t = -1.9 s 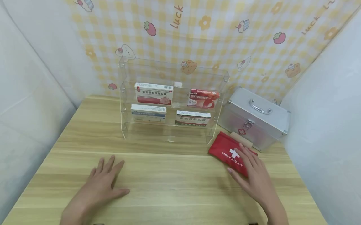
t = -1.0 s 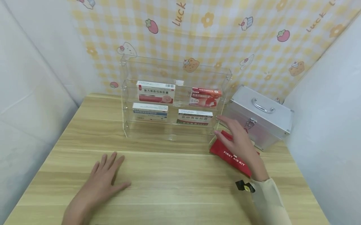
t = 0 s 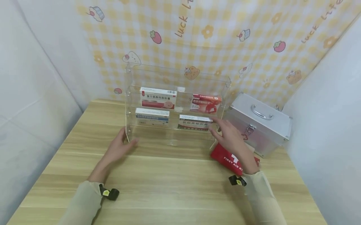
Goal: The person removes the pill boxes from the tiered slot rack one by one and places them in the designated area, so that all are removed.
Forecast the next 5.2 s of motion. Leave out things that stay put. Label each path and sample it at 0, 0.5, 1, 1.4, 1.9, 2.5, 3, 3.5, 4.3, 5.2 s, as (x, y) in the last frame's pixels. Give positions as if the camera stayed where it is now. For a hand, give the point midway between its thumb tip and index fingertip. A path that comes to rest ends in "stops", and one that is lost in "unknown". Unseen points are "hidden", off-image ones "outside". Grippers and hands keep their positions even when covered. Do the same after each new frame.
green, white and magenta pill box: (195, 123) (195, 123) (193, 122) (194, 123) (195, 122) (199, 115) (203, 112) (203, 119) (198, 153) (196, 162)
right hand: (208, 123) (206, 122) (206, 123) (207, 123) (209, 119) (213, 113) (219, 110) (221, 116) (212, 147) (207, 156)

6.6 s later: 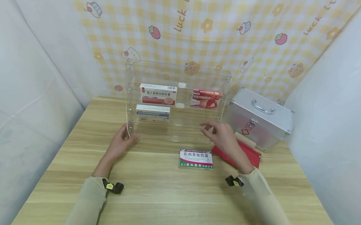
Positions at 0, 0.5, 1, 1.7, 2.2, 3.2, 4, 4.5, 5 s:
blue and white pill box: (153, 113) (153, 113) (153, 113) (153, 113) (152, 113) (153, 102) (153, 135) (154, 155) (153, 154)
right hand: (199, 128) (180, 110) (168, 106) (164, 111) (163, 112) (167, 101) (168, 129) (166, 146) (165, 146)

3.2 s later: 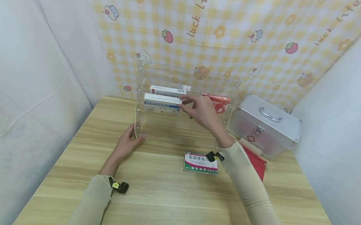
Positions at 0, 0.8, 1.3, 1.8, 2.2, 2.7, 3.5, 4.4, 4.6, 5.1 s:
blue and white pill box: (162, 104) (161, 135) (161, 155) stops
right hand: (177, 103) (176, 130) (172, 147) (172, 147) (171, 146) (174, 146) (225, 99) (223, 102) (223, 102) (225, 97)

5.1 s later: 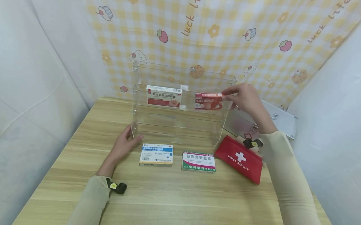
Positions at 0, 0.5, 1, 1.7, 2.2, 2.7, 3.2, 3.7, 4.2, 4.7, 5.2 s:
red pill box: (208, 102) (214, 89) (216, 112) (202, 181) (202, 185) stops
white pill box with red band: (164, 96) (164, 96) (164, 96) (164, 96) (164, 96) (164, 96) (164, 96) (164, 96) (163, 97) (163, 97) (164, 86)
right hand: (221, 96) (229, 79) (232, 101) (215, 170) (212, 176) (218, 162) (198, 112) (179, 91) (174, 94) (174, 93) (178, 83)

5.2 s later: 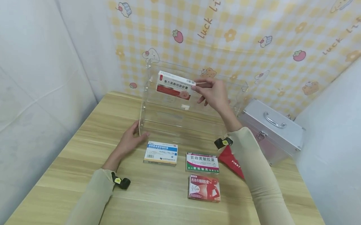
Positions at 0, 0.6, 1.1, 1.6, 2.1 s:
white pill box with red band: (175, 86) (179, 81) (176, 118) (164, 161) (162, 180)
right hand: (191, 84) (197, 79) (196, 115) (181, 155) (176, 171)

